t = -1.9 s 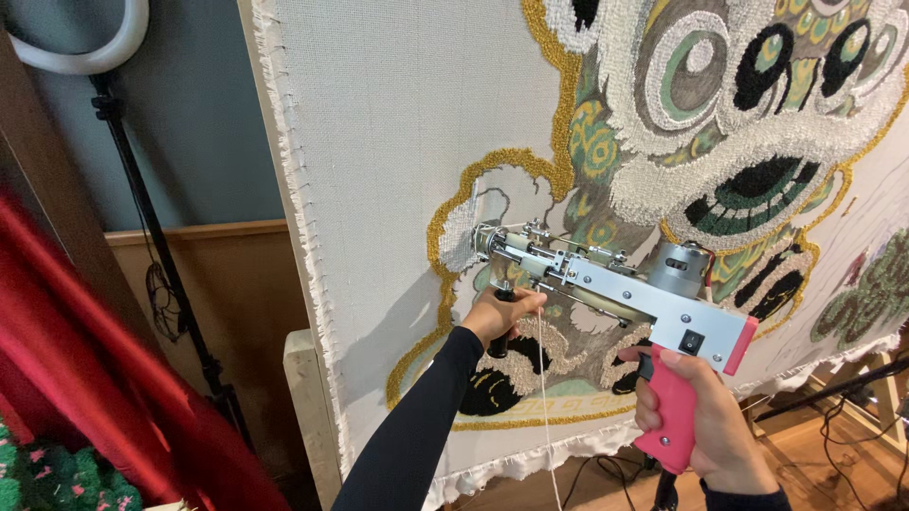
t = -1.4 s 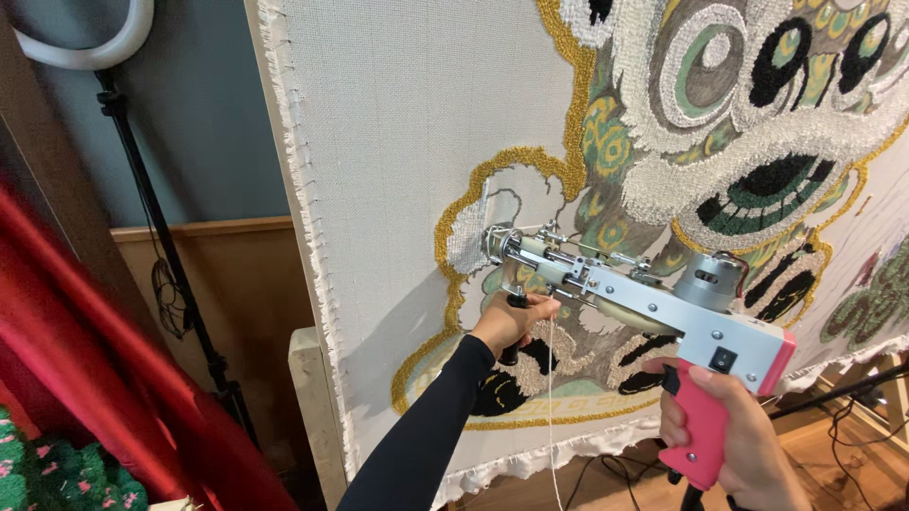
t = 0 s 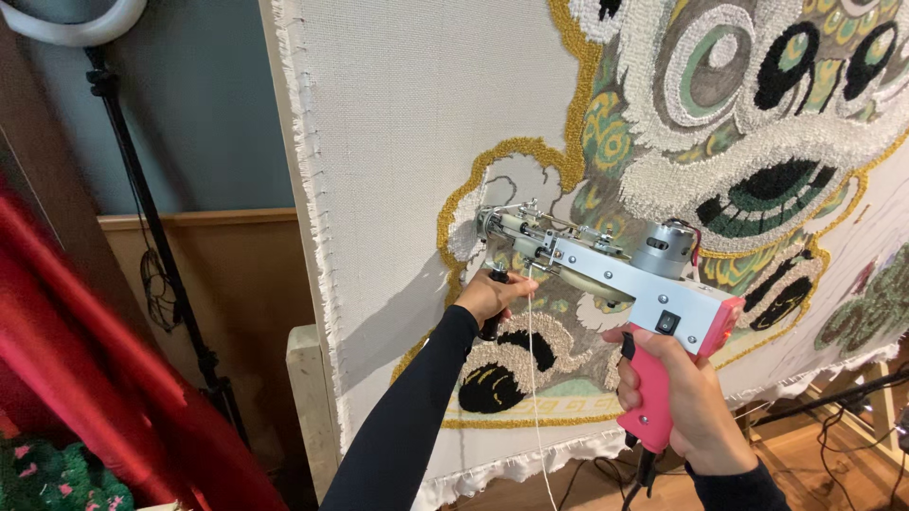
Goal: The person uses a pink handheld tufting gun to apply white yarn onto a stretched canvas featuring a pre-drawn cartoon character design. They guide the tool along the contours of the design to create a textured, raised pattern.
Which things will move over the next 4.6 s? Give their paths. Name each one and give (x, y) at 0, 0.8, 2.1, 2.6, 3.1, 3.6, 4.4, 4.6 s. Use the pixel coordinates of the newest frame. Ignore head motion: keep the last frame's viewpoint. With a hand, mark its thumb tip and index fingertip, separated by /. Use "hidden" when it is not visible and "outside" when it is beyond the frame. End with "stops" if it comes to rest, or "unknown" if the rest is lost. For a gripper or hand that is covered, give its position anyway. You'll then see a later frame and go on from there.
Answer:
pink and silver tufting gun: (633, 285) (636, 277) (704, 280) (733, 311) (706, 318) (691, 308) (641, 290) (631, 288)
white yarn strand: (535, 397) (578, 339) (620, 390) (608, 414) (585, 419) (573, 417) (580, 397) (578, 393)
left hand: (535, 283)/(529, 292) (528, 262)/(530, 261) (576, 265)/(570, 267) (594, 289)/(586, 292) (579, 301)/(577, 309) (568, 303)/(564, 307) (546, 281)/(543, 284) (537, 275)/(531, 280)
right hand: (643, 335)/(611, 339) (642, 328)/(623, 341) (727, 340)/(670, 337) (772, 384)/(703, 370) (742, 382)/(678, 376) (722, 367)/(666, 366) (655, 343)/(626, 345) (638, 339)/(616, 346)

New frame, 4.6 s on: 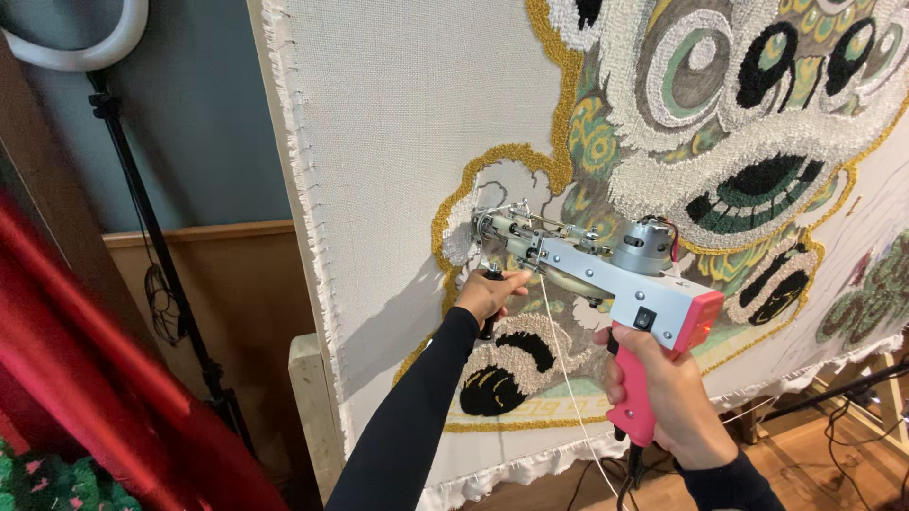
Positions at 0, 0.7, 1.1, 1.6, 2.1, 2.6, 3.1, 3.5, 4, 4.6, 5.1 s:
pink and silver tufting gun: (616, 284) (625, 266) (628, 253) (671, 272) (731, 291) (692, 303) (679, 295) (675, 292) (677, 293) (665, 285) (633, 276)
white yarn strand: (571, 390) (572, 358) (582, 367) (595, 379) (605, 406) (576, 415) (571, 410) (571, 410) (578, 410) (575, 404) (565, 391)
left hand: (526, 275)/(522, 280) (523, 256)/(521, 258) (522, 242)/(519, 246) (560, 262)/(558, 263) (589, 280)/(587, 283) (567, 296)/(569, 303) (559, 298)/(560, 306) (558, 301)/(555, 308) (563, 297)/(559, 302) (556, 289)/(554, 292) (535, 270)/(534, 278)
right hand: (622, 333)/(602, 340) (627, 316)/(613, 330) (631, 303)/(614, 316) (690, 329)/(646, 321) (769, 361)/(701, 345) (726, 362)/(667, 356) (709, 350)/(657, 349) (702, 343)/(655, 347) (704, 345)/(655, 348) (688, 338)/(642, 341) (647, 328)/(615, 331)

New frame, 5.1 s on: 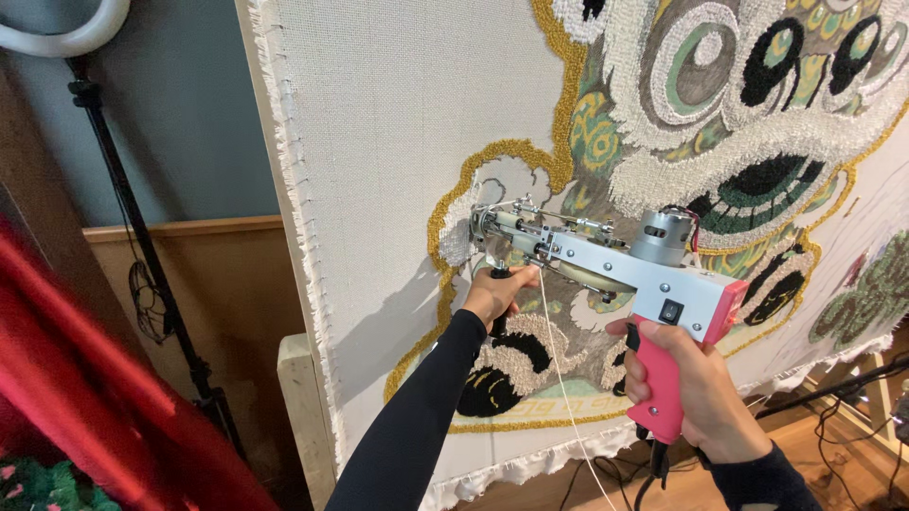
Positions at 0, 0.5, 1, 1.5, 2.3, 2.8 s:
pink and silver tufting gun: (635, 275) (634, 278) (640, 275) (631, 269) (641, 255) (648, 253)
white yarn strand: (564, 392) (558, 390) (555, 395) (563, 385) (585, 350) (598, 328)
left hand: (534, 269)/(533, 276) (537, 272)/(543, 273) (541, 276)/(539, 279) (521, 262)/(518, 273) (523, 249)/(521, 262) (527, 245)/(524, 255)
right hand: (651, 329)/(617, 332) (646, 329)/(613, 331) (653, 326)/(618, 334) (641, 318)/(621, 332) (651, 307)/(634, 318) (659, 306)/(633, 316)

